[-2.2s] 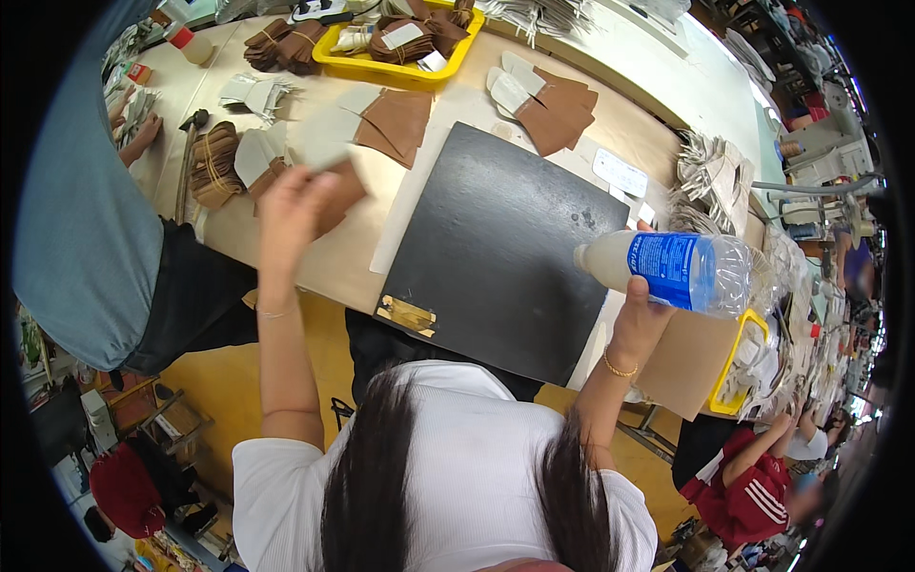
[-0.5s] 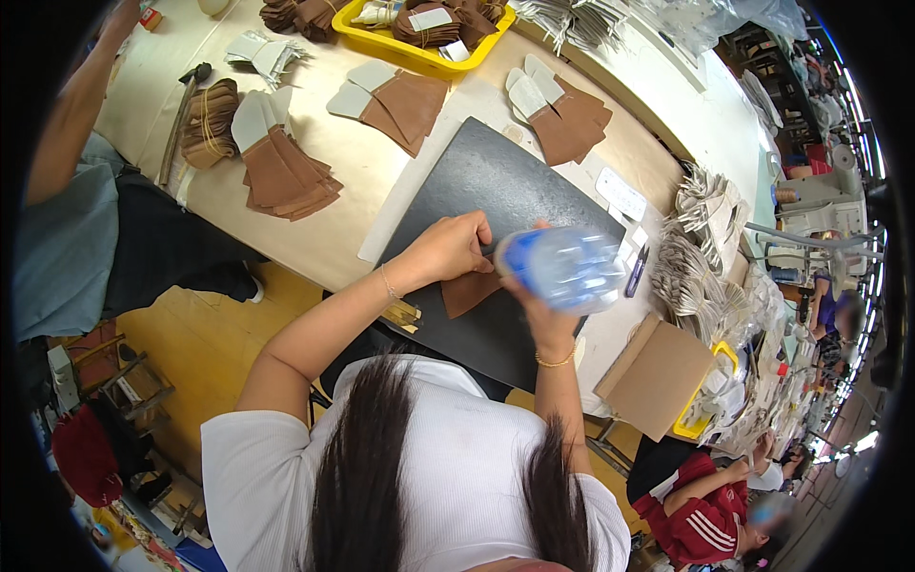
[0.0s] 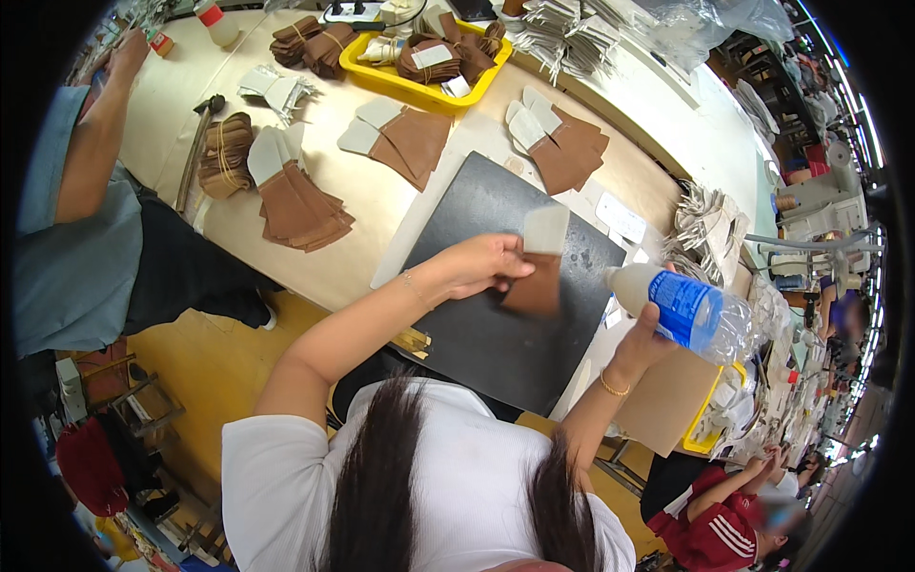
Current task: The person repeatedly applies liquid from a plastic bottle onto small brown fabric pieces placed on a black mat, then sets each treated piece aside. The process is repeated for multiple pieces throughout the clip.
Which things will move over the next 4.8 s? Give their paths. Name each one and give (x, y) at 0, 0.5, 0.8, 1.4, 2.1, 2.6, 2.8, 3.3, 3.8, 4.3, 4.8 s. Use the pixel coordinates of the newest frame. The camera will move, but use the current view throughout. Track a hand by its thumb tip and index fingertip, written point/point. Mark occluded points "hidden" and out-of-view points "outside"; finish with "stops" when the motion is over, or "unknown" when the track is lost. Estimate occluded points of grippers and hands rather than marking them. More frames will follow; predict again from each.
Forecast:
plastic bottle with blue label: (683, 310) (685, 324) (683, 323) (670, 311) (561, 295) (601, 268) (579, 271) (561, 263) (690, 313) (682, 309) (661, 291)
brown fabric piece with grey tip: (539, 266) (565, 127) (569, 130) (569, 130) (569, 130) (569, 130) (569, 130) (569, 130) (569, 130) hidden hidden
brown fabric piece with grey tip: hidden hidden (285, 191) (290, 193) (492, 299) (502, 291) (493, 299) (490, 298) (573, 183) (558, 168) (558, 168)
left hand: (532, 266)/(539, 260) (560, 118)/(532, 107) (386, 147)/(350, 119) (277, 181)/(268, 187) (504, 285)/(501, 262) (506, 285)/(495, 261) (506, 285)/(496, 260) (505, 286)/(495, 267) (570, 188)/(563, 166) (364, 150)/(305, 124) (292, 178)/(272, 181)
right hand: (646, 296)/(683, 281) (654, 319)/(683, 294) (660, 325)/(681, 291) (643, 324)/(671, 278) (522, 301)/(561, 264) (559, 271)/(576, 261) (530, 282)/(557, 255) (526, 270)/(553, 249) (650, 294)/(680, 284) (653, 299)/(675, 282) (626, 293)/(659, 264)

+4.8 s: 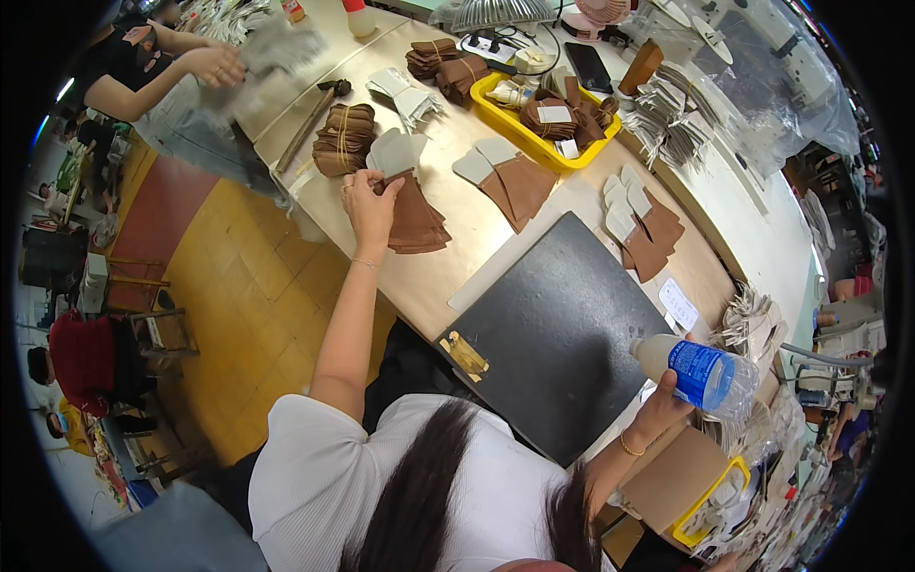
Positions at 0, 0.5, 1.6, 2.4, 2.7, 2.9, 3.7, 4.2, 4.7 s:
plastic bottle with blue label: (698, 373) (694, 376) (677, 375) (677, 370) (674, 371) (672, 369) (672, 369) (678, 369) (669, 369)
brown fabric piece with grey tip: (405, 196) (466, 178) (566, 355) stops
left hand: (400, 182)/(380, 178) (470, 175)/(471, 158) (571, 348)/(574, 332) (570, 344)/(574, 330) (570, 346)/(575, 332) (569, 344)/(573, 331) (569, 346)/(574, 332) (568, 349)/(573, 332) (559, 350)/(563, 329)
right hand: (669, 368)/(702, 350) (671, 375)/(699, 352) (656, 378)/(679, 350) (652, 375)/(681, 348) (653, 375)/(675, 345) (648, 373)/(679, 347) (644, 372)/(677, 345) (651, 367)/(678, 347) (630, 361)/(670, 344)

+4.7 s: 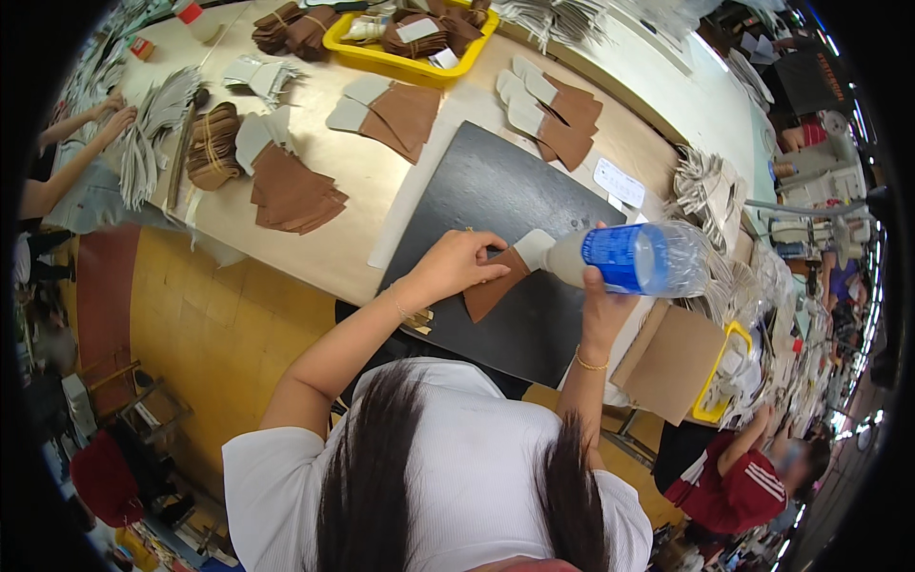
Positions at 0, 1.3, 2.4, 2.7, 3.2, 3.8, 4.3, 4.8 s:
plastic bottle with blue label: (629, 259) (618, 235) (677, 272) (675, 278) (683, 284) (657, 255) (657, 265) (657, 265)
brown fabric piece with grey tip: (505, 273) (507, 272) (535, 253) (586, 121) (568, 86) (566, 77) stops
brown fabric piece with grey tip: hidden hidden hidden hidden (283, 172) (283, 172) (289, 173) (384, 171)
left hand: (503, 271)/(501, 247) (497, 271)/(500, 251) (518, 244)/(526, 234) (579, 127)/(572, 102) (597, 88)/(577, 75) (277, 161)/(254, 166) (277, 151)/(270, 148) (390, 155)/(396, 148)
right hand: (581, 263)/(622, 232) (571, 242)/(597, 229) (640, 260)/(671, 245) (646, 272)/(674, 255) (659, 283)/(681, 261) (633, 266)/(651, 224) (627, 277)/(664, 236) (631, 277)/(661, 237)

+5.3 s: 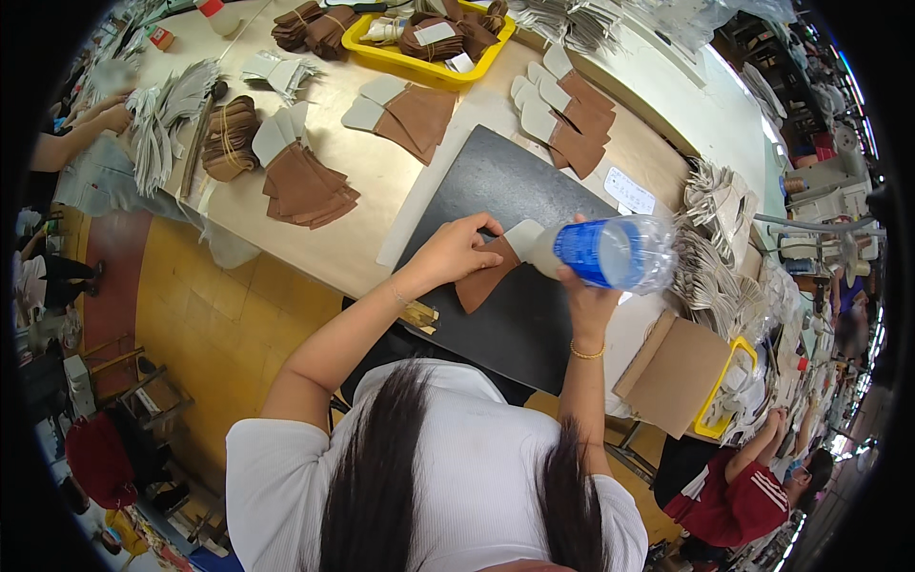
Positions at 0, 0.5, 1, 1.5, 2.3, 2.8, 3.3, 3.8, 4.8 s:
plastic bottle with blue label: (603, 252) (589, 249) (556, 249) (607, 213) (671, 277) (683, 285) (657, 238) (662, 243) (593, 263)
brown fabric piece with grey tip: (493, 266) (494, 267) (486, 278) (501, 265) (577, 132) (564, 137) stops
brown fabric piece with grey tip: hidden hidden hidden hidden hidden (300, 174) (300, 174) (304, 176) (488, 266)
left hand: (498, 261)/(495, 236) (498, 258)/(494, 236) (500, 256)/(489, 233) (497, 259)/(488, 238) (580, 143)/(576, 123) (522, 147)/(525, 139) (302, 155)/(273, 163) (292, 160)/(286, 163) (497, 254)/(501, 231)
right hand: (552, 262)/(593, 223) (528, 257)/(569, 217) (516, 254)/(547, 215) (555, 222)/(579, 206) (636, 267)/(675, 253) (651, 274)/(677, 258) (628, 243)/(653, 214) (634, 247)/(658, 219) (532, 275)/(576, 232)

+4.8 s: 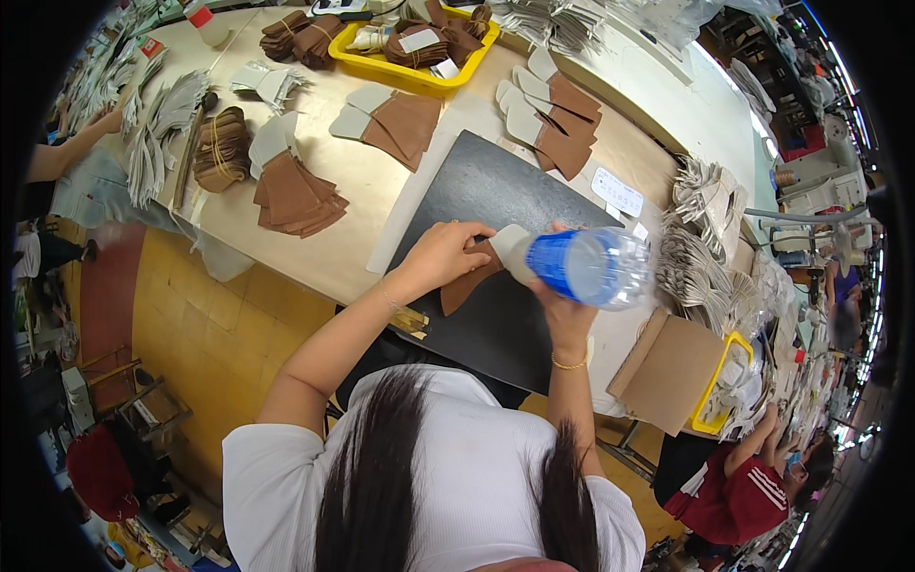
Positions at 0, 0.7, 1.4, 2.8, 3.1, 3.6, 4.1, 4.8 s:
plastic bottle with blue label: (582, 265) (578, 239) (535, 239) (644, 228) (652, 234) (646, 239) (648, 246) (659, 250)
brown fabric piece with grey tip: (478, 270) (481, 267) (469, 276) (546, 136) stops
brown fabric piece with grey tip: hidden hidden (291, 181) (291, 181) (285, 181) (283, 183) (337, 168) (510, 280)
left hand: (487, 258)/(490, 235) (488, 259)/(480, 232) (488, 262)/(478, 241) (296, 161)/(271, 154) (292, 161)/(275, 160) (277, 166)/(267, 155) (350, 149)/(349, 127) (507, 275)/(512, 251)
right hand: (521, 278)/(563, 234) (529, 250)/(561, 216) (489, 248)/(523, 209) (619, 233)/(642, 207) (623, 239)/(648, 215) (616, 245)/(643, 214) (625, 253)/(643, 223) (638, 256)/(656, 232)

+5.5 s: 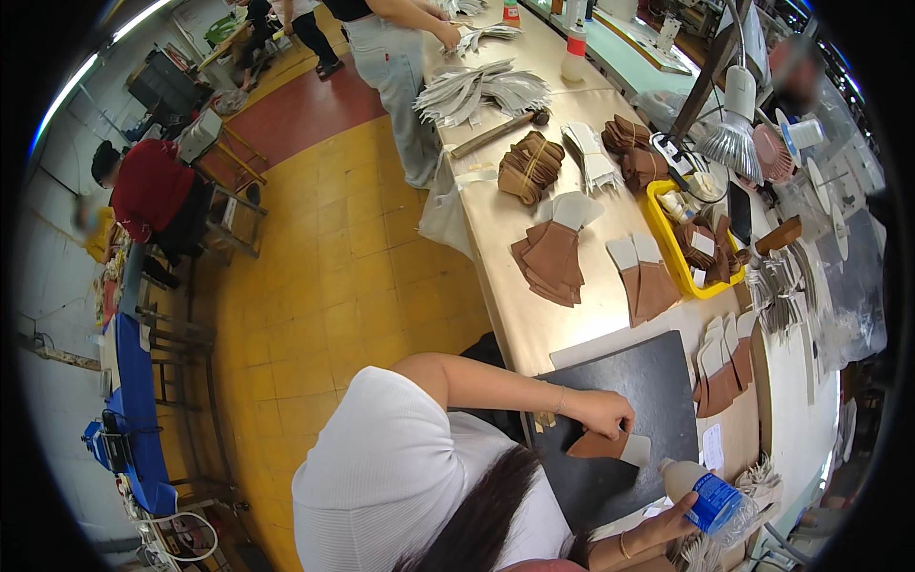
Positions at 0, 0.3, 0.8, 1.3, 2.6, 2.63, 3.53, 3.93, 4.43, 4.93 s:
plastic bottle with blue label: (709, 500) (709, 500) (709, 500) (706, 503) (639, 484) (646, 488) (687, 484) (697, 494) (700, 536) (701, 531)
brown fabric piece with grey tip: (610, 446) (611, 447) (610, 447) (610, 447) (598, 445) (599, 444) (605, 445) (603, 447) (679, 419) (717, 367)
left hand: (612, 438)/(622, 432) (612, 437)/(623, 430) (613, 443)/(622, 433) (613, 442)/(623, 434) (603, 437)/(616, 428) (604, 436)/(617, 427) (610, 435)/(620, 417) (603, 433)/(616, 420) (675, 419)/(688, 398) (714, 375)/(709, 365)

